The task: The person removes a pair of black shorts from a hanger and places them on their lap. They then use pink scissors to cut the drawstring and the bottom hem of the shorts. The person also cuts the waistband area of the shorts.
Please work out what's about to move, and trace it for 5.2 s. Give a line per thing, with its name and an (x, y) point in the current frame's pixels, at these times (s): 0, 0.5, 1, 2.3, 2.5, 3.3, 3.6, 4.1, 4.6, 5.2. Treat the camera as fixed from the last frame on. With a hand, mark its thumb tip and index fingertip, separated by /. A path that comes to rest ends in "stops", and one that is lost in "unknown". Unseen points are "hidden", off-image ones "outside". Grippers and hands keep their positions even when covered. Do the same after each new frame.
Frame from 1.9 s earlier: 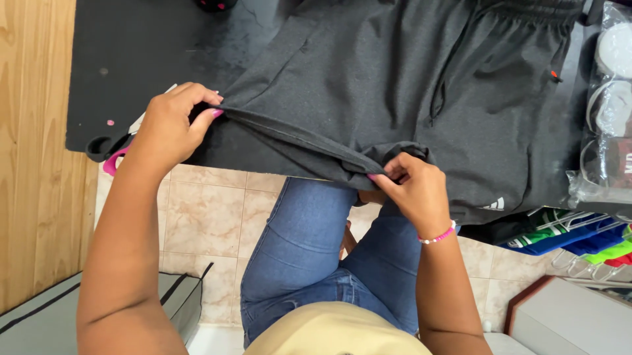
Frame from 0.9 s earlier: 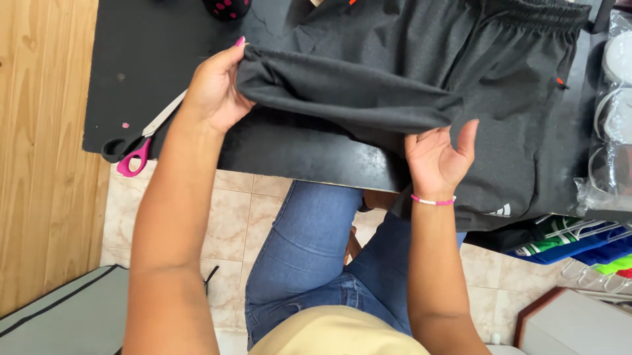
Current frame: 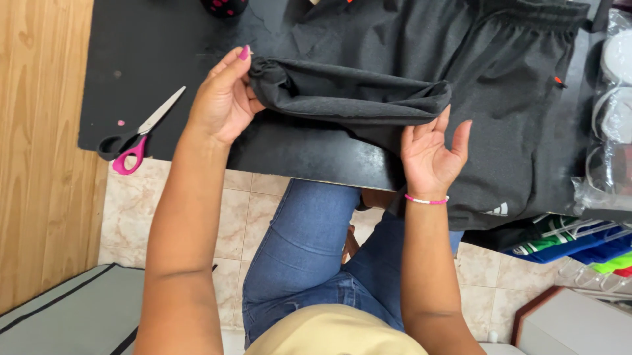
black Adidas shorts: (434, 79) (431, 93) (429, 101) (417, 106) (417, 107) (423, 103) (419, 103) (408, 97) stops
pink and black scissors: (142, 131) (142, 131) (142, 131) (142, 131) (142, 131) (142, 131) (142, 131) (142, 132) (143, 133) (172, 170)
left hand: (249, 53)/(247, 60) (248, 70)/(240, 82) (213, 84)/(219, 77) (339, 170)/(337, 156) (335, 163)/(337, 165) (326, 146)/(324, 153) (294, 136)/(298, 136) (119, 144)/(115, 134) (135, 173)/(118, 155) (205, 193)/(201, 192)
right hand: (468, 124)/(449, 101) (457, 142)/(439, 130) (420, 164)/(405, 167) (342, 171)/(345, 164) (341, 170)/(344, 165) (334, 159)/(337, 148) (336, 155)/(338, 150) (339, 152)/(341, 147) (342, 151)/(345, 147) (340, 156)/(344, 150)

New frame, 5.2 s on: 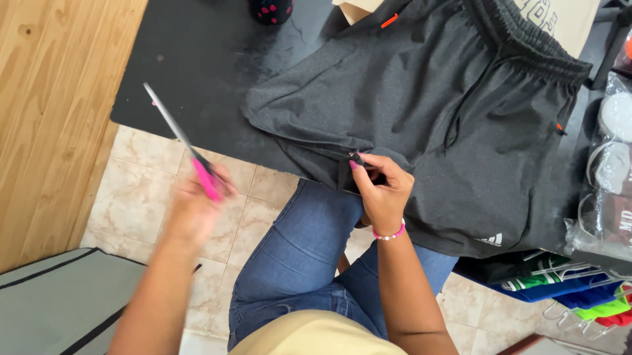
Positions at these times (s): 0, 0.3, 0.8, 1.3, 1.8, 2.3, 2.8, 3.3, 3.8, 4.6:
pink and black scissors: (193, 153) (303, 203) (323, 192) (323, 191) (218, 130) (195, 87) (221, 97) stops
left hand: (219, 180)/(216, 178) (311, 233)/(293, 234) (321, 216)/(296, 218) (316, 215)/(298, 213) (242, 158)/(230, 162) (190, 112)/(162, 98) (339, 180)/(339, 182) (323, 176)/(327, 169) (312, 166)/(320, 142) (371, 226)/(374, 216)
right hand: (353, 162)/(359, 157) (351, 164)/(355, 163) (351, 167)/(354, 166) (351, 166)/(354, 165) (350, 166)/(354, 161) (358, 182)/(347, 170) (363, 185)/(359, 173) (360, 187)/(359, 172) (365, 168)/(376, 167) (487, 272)/(486, 272)

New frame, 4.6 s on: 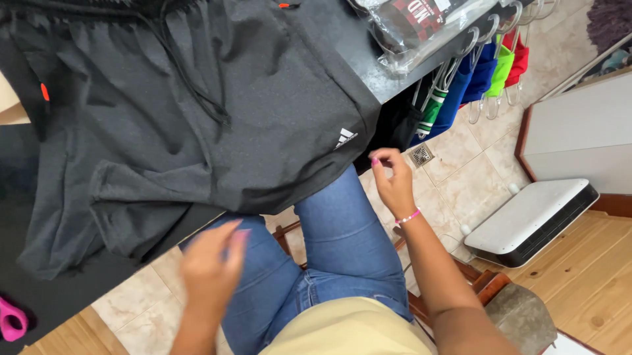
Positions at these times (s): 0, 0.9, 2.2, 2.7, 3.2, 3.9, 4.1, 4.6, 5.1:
black Adidas shorts: (188, 123) (202, 134) (187, 116) (188, 114) (189, 119) (177, 127) (167, 132) (177, 132) (186, 136)
left hand: (236, 238)/(231, 229) (286, 220)/(269, 210) (141, 191)/(166, 156) (134, 199)/(162, 155) (171, 219)/(224, 173) (198, 213)/(240, 175) (203, 215)/(245, 171) (250, 214)/(249, 209) (223, 219)/(217, 216)
right hand: (372, 161)/(370, 161) (378, 135)/(382, 129) (367, 85)/(353, 75) (370, 81)/(348, 70) (372, 79)/(349, 69) (318, 128)/(332, 94) (274, 193)/(271, 174) (283, 178)/(288, 173) (348, 127)/(347, 140)

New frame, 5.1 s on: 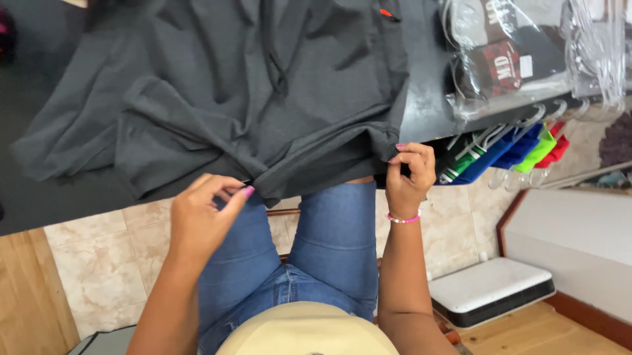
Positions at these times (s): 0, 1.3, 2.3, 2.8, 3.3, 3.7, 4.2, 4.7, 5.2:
black Adidas shorts: (247, 94) (253, 97) (251, 97) (252, 97) (251, 96) (250, 97) (249, 97) (250, 98) (246, 80)
left hand: (248, 191)/(244, 186) (328, 157)/(332, 161) (323, 158)/(331, 160) (322, 158)/(330, 159) (323, 158)/(331, 160) (325, 157)/(331, 160) (324, 157)/(330, 160) (331, 168)/(332, 154) (276, 99)/(278, 103)
right hand: (399, 150)/(394, 162) (380, 154)/(381, 149) (380, 150)/(381, 149) (392, 144)/(389, 147) (427, 152)/(441, 141) (367, 155)/(370, 150) (367, 152)/(373, 151) (425, 146)/(421, 148) (399, 148)/(387, 139)

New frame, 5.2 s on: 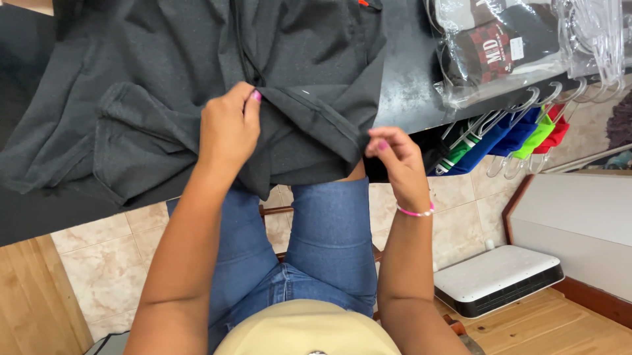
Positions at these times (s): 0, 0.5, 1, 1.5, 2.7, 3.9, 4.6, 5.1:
black Adidas shorts: (222, 79) (219, 79) (223, 93) (228, 97) (251, 101) (254, 71) (331, 130) (362, 308)
left hand: (254, 96)/(258, 100) (251, 92)/(258, 94) (256, 145)/(275, 145) (241, 205)/(236, 188) (237, 200)/(240, 192) outside (285, 297)/(339, 245) outside/(318, 343)
right hand: (385, 140)/(373, 131) (361, 127)/(347, 125) (369, 122)/(364, 107) (472, 113)/(468, 86) (426, 174)/(434, 178) outside (340, 270)/(301, 247) (591, 288)/outside

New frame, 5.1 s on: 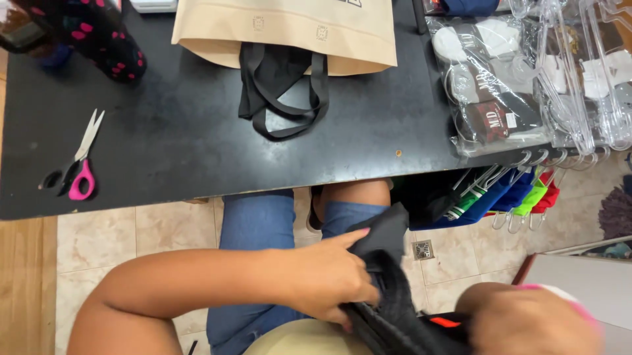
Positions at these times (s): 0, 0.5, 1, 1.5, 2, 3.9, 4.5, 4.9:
black Adidas shorts: (395, 291) (378, 332) (317, 160) (324, 172) (324, 172) (324, 172) (330, 185) (325, 205)
left hand: (345, 328)/(363, 305) outside (257, 59)/(256, 51) (212, 90)/(219, 81) (192, 219)/(189, 217) (254, 269)/(260, 266) (289, 147)/(295, 126) (233, 201)/(255, 203)
right hand: (578, 259)/(605, 240) (622, 312)/(608, 296) (416, 97)/(417, 88) (454, 153)/(450, 160) (416, 213)/(418, 213) (422, 228)/(409, 234) (374, 175)/(379, 140) (393, 193)/(390, 188)

